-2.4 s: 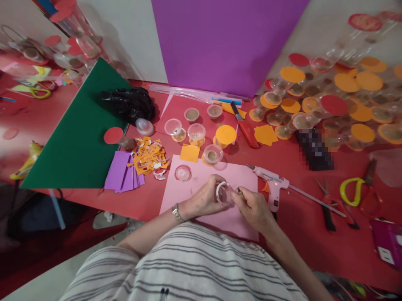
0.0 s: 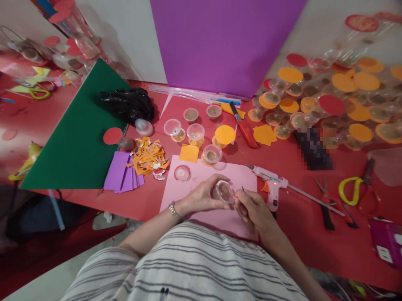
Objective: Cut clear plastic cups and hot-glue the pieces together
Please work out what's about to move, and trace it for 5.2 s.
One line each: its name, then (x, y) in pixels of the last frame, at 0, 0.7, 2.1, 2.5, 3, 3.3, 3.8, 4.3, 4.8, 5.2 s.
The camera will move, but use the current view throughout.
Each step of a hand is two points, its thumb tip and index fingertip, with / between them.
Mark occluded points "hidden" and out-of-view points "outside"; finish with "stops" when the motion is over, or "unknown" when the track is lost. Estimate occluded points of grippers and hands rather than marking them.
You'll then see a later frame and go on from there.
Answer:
craft knife with tan handle: (249, 211) (247, 224) (244, 219) (246, 223) (244, 221) (245, 221) (249, 194) (245, 195) (244, 203) (245, 200)
left hand: (234, 210)/(229, 184) (230, 199)/(224, 184) (228, 198)/(223, 186) (227, 197)/(223, 186) (228, 197)/(224, 187) (227, 199)/(224, 188) (232, 203)/(223, 187) (235, 212)/(225, 193) (233, 212)/(224, 194) (234, 209)/(224, 192)
right hand: (235, 190)/(239, 208) (232, 197)/(230, 212) (230, 193)/(231, 207) (229, 195)/(230, 210) (229, 193)/(229, 208) (228, 193)/(229, 208) (232, 192)/(236, 193) (231, 191)/(235, 199) (232, 189)/(236, 197) (233, 190)/(235, 194)

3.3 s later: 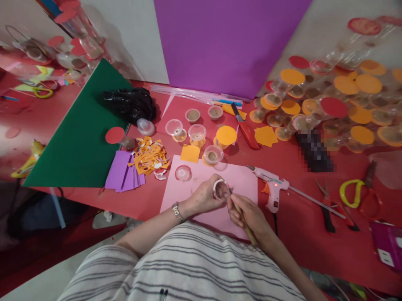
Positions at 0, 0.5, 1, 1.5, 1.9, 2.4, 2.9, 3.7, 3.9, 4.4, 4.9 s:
craft knife with tan handle: (245, 222) (250, 195) (245, 196) (245, 204) (245, 201) (247, 197) (246, 196) (248, 223) (247, 223) (245, 219) (244, 219)
left hand: (228, 199)/(225, 188) (232, 203)/(224, 187) (235, 213)/(225, 193) (234, 213)/(225, 194) (235, 210)/(225, 193) (235, 212)/(225, 194) (234, 211)/(225, 192) (230, 199)/(225, 185) stops
right hand: (229, 194)/(229, 208) (233, 192)/(237, 194) (232, 192)/(236, 199) (233, 190)/(236, 198) (233, 191)/(235, 194) (234, 192)/(237, 197) (234, 189)/(235, 195) (237, 197)/(233, 202) (231, 195)/(235, 201) (230, 194)/(234, 199) (229, 192)/(234, 198)

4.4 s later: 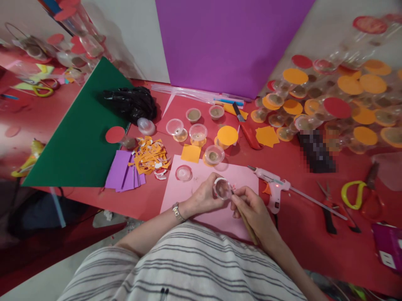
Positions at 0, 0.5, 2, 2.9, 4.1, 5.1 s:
craft knife with tan handle: (246, 220) (245, 219) (245, 200) (245, 205) (248, 199) (253, 194)
thin red and white lid film strip: hidden hidden (233, 191) (235, 190) (234, 187) (243, 183)
left hand: (228, 199)/(224, 186) (230, 200)/(224, 187) (235, 211)/(225, 191) (236, 209)/(226, 191) (236, 212)/(225, 190) (236, 206)/(229, 189)
right hand: (231, 194)/(235, 200) (230, 193)/(234, 199) (232, 192)/(235, 197) (232, 192)/(236, 195) (232, 192)/(236, 194) (241, 188)/(242, 192)

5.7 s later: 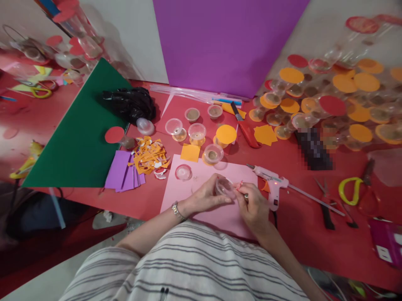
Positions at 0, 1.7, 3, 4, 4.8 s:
craft knife with tan handle: (247, 198) (252, 193) (250, 194) (256, 194) (190, 159)
thin red and white lid film strip: (238, 186) (244, 180) (237, 181) (242, 181) (168, 153)
right hand: (236, 190)/(235, 195) (241, 185)/(242, 191) (237, 188)/(239, 187) (246, 186)/(244, 192) (178, 158)/(181, 162)

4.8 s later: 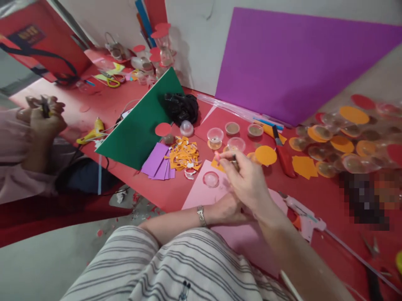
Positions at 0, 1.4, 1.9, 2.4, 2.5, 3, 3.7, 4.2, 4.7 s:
craft knife with tan handle: (237, 166) (275, 238) (275, 239) (274, 237) (275, 238) stops
right hand: (227, 162)/(226, 167) (269, 214)/(265, 217) (267, 212)/(263, 217) (267, 211)/(266, 215) (267, 211)/(266, 215) (267, 213)/(263, 217) (267, 211)/(264, 218) (267, 211)/(261, 215) (266, 210)/(264, 218)

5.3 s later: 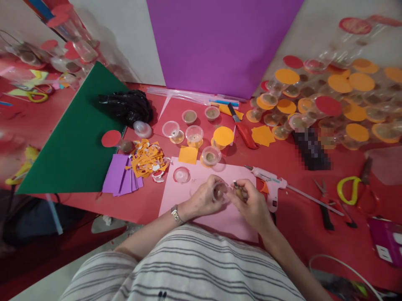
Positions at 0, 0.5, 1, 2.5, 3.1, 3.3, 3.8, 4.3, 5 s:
craft knife with tan handle: (241, 193) (240, 194) (244, 207) (241, 200) (243, 214) (244, 211) (243, 209) (250, 211) (242, 218)
left hand: (227, 201)/(223, 186) (232, 206)/(224, 189) (233, 211)/(224, 193) (229, 209)/(227, 191) (230, 214)/(226, 199) (231, 212)/(225, 195) (230, 212)/(226, 194) (229, 205)/(225, 187) (228, 198)/(223, 185)
right hand: (225, 193)/(233, 191) (227, 191)/(235, 198) (229, 190)/(235, 200) (227, 195)/(235, 204) (229, 197)/(236, 209) (233, 191)/(235, 205) (228, 193)/(235, 208) (244, 191)/(235, 192) (229, 197)/(231, 200)

